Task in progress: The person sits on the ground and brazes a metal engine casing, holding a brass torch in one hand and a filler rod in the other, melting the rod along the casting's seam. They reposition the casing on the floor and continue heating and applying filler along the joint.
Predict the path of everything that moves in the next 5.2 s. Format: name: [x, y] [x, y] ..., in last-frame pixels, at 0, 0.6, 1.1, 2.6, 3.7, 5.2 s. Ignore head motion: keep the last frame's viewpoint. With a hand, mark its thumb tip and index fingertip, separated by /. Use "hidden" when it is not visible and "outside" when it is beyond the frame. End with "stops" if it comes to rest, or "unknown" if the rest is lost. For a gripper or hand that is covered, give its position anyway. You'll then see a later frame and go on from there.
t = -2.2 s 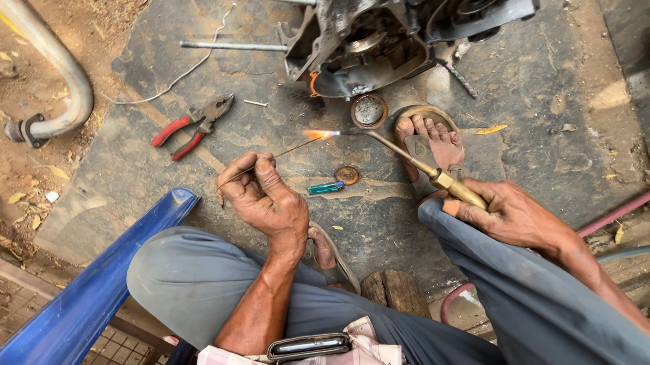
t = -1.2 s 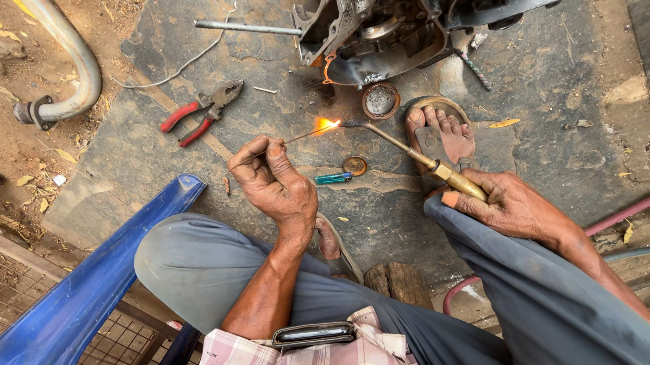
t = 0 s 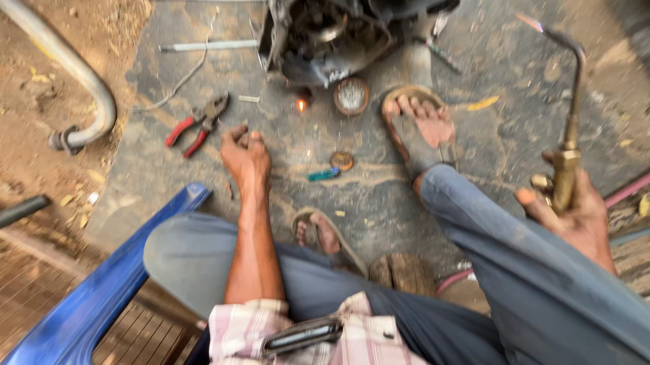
brass gas torch: [567, 157] [536, 131] [531, 134] [497, 112] stops
metal engine casing: [340, 32] [340, 32] outside outside outside outside
left hand: [255, 133]/[247, 127] [211, 70]/[256, 23] [234, 10]/outside outside [396, 20]/outside outside
right hand: [521, 194]/[548, 163] [518, 157]/[531, 166] [537, 163]/[569, 159] unknown

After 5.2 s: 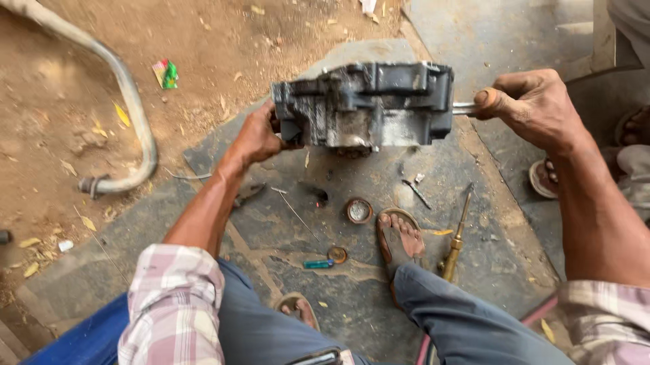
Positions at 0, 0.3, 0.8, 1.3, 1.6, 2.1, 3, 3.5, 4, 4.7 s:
metal engine casing: [363, 105] [407, 168] [395, 182] [405, 172] [413, 172] [439, 193] hidden hidden hidden [445, 276]
left hand: [302, 145]/[297, 104] [316, 196]/[312, 157] [325, 211]/[326, 179] [341, 202]/[339, 170] [345, 205]/[347, 173] [382, 224]/[379, 196] unknown
right hand: [475, 98]/[481, 108] [509, 131]/[513, 153] [475, 156]/[479, 170] [479, 137]/[483, 150] [486, 129]/[486, 144] [519, 131]/[509, 141] [596, 248]/[606, 238] outside outside outside

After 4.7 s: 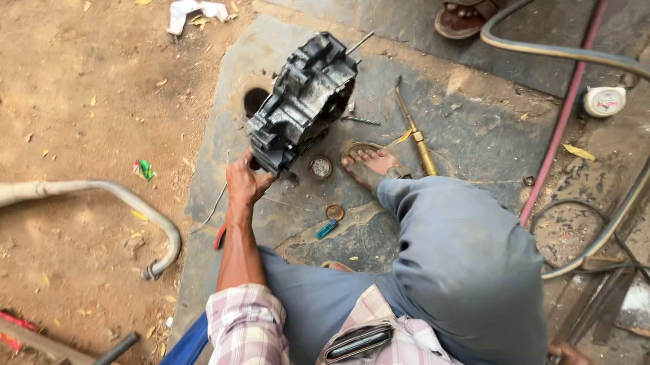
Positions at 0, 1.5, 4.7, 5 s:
metal engine casing: [302, 101] [306, 87] [289, 66] [290, 64]
long iron tongs: hidden [418, 94] hidden outside
left hand: [276, 169]/[262, 159] [282, 156]/[270, 142] [273, 126]/[250, 106] [275, 127]/[253, 105]
right hand: [545, 307]/[551, 313] [421, 130]/[428, 128] unknown

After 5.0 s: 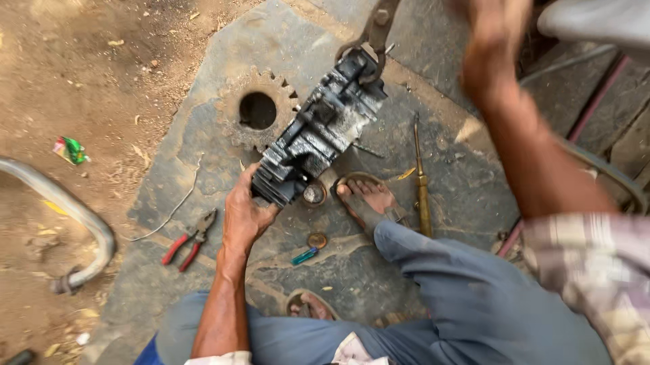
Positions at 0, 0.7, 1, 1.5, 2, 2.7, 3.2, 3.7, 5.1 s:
metal engine casing: [320, 127] [316, 121] [330, 137] [324, 131] [309, 166] [310, 157] [312, 179] [360, 172] [360, 172]
left hand: [288, 196]/[264, 165] [277, 185]/[261, 162] [294, 199]/[271, 172] [282, 193]/[267, 164] [284, 205]/[273, 178] [259, 216]/[250, 192] [269, 248]/[242, 217] [198, 309]/[169, 290] [319, 290]/[316, 267]
right hand: outside [415, 202]/[430, 189] [413, 203]/[431, 188] [418, 209]/[442, 190] [358, 224]/[355, 218] [342, 271]/[341, 263] [494, 339]/[493, 334] [439, 320]/[446, 309] outside

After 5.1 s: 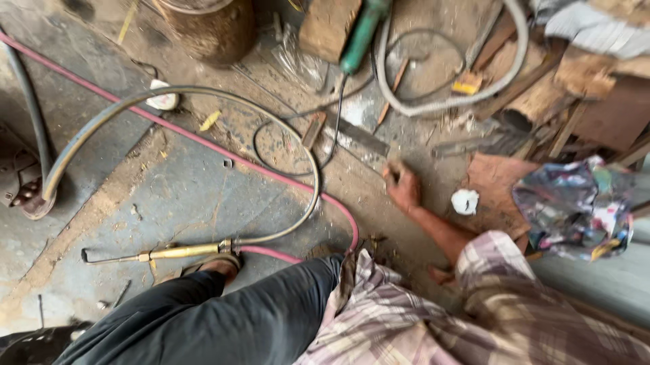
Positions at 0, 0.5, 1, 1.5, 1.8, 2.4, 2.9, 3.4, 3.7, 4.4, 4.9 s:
brass gas torch: [157, 254] [157, 254] [157, 254] [157, 254] [157, 254] [157, 254] [157, 254] [157, 254] [46, 286] [98, 243] [83, 261]
metal engine casing: [41, 347] [41, 347] [41, 347] [41, 347] [41, 347] [10, 346] [19, 345] [23, 335] stops
left hand: [201, 348]/[185, 344] [239, 278]/[224, 273] [212, 275]/[194, 280] outside outside outside outside outside outside [203, 332]/[202, 327] outside
right hand: [384, 173]/[387, 165] outside outside [212, 12]/outside [176, 136]/[173, 119] [82, 308]/[73, 304] [94, 316]/[75, 308] [151, 239]/[137, 212] outside [131, 241]/[145, 225] [97, 272]/[108, 258]

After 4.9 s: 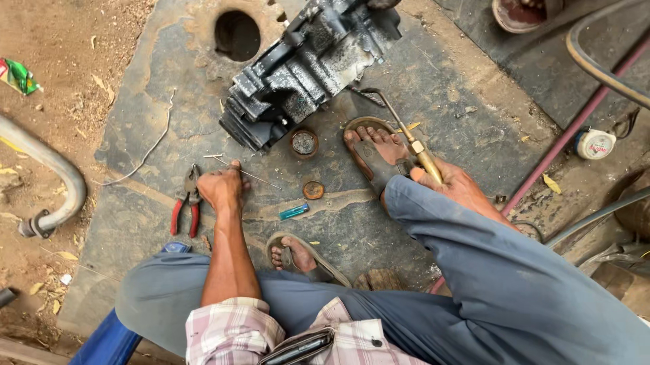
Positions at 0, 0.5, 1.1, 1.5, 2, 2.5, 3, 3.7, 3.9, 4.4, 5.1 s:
brass gas torch: [417, 148] [409, 147] [540, 163] [504, 167] [496, 160] [488, 161] [488, 164] [491, 161] [488, 162] [493, 164] [501, 159]
thin filler rod: [250, 175] [226, 179] [126, 194] [276, 118] [325, 96] [327, 94] [326, 94] [328, 93] [328, 93] [333, 94] [339, 95]
left hand: [233, 161]/[228, 172] [222, 162]/[224, 172] [118, 224]/[98, 230] [245, 147]/[214, 140] [295, 125]/[276, 117] [300, 119]/[283, 107] [298, 120]/[283, 108] [305, 121]/[290, 109] [304, 120]/[289, 108] [313, 124]/[298, 109] [323, 122]/[306, 107]
right hand: [413, 177]/[416, 170] [408, 176]/[411, 173] [532, 251]/[550, 254] [504, 222]/[510, 211] [503, 205]/[510, 199] [496, 205]/[506, 197] [489, 211]/[513, 213] [497, 201]/[512, 200] [495, 202]/[509, 199] [497, 209]/[529, 213] [502, 203]/[523, 198]

